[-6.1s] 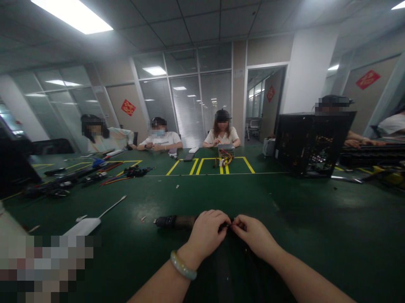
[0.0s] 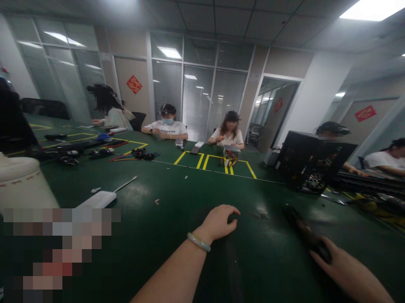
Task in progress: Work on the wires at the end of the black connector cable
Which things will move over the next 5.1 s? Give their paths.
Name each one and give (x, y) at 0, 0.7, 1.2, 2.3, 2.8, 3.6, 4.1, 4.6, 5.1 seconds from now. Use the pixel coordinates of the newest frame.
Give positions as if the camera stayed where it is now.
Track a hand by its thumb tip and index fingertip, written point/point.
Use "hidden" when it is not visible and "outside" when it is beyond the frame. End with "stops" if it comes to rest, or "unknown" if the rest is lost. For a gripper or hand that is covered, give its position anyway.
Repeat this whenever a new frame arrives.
black cylindrical connector with cable: (308, 235) (220, 223) (226, 230) (210, 212) (213, 218) stops
left hand: (237, 221)/(240, 214) (239, 215)/(237, 214) (239, 214)/(234, 217) (233, 217)/(235, 205) (241, 229)/(240, 219) (239, 229)/(240, 224) (243, 232)/(242, 224) (239, 226)/(239, 225) (238, 229)/(239, 225)
right hand: (314, 248)/(312, 237) (233, 246)/(233, 220) (296, 291)/(283, 265) (257, 240)/(251, 226) (258, 247)/(257, 247) (249, 227)/(249, 234) stops

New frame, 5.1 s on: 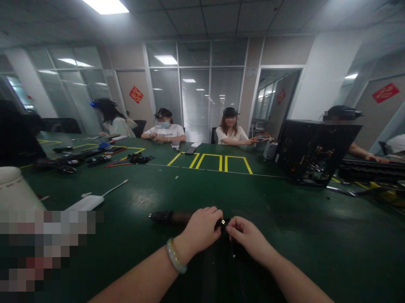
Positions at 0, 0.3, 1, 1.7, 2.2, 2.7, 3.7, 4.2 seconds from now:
right hand: (227, 228)/(228, 233) (224, 232)/(226, 235) (220, 240)/(223, 243) (228, 230)/(229, 232) (229, 232)/(229, 234) (227, 233)/(225, 236) stops

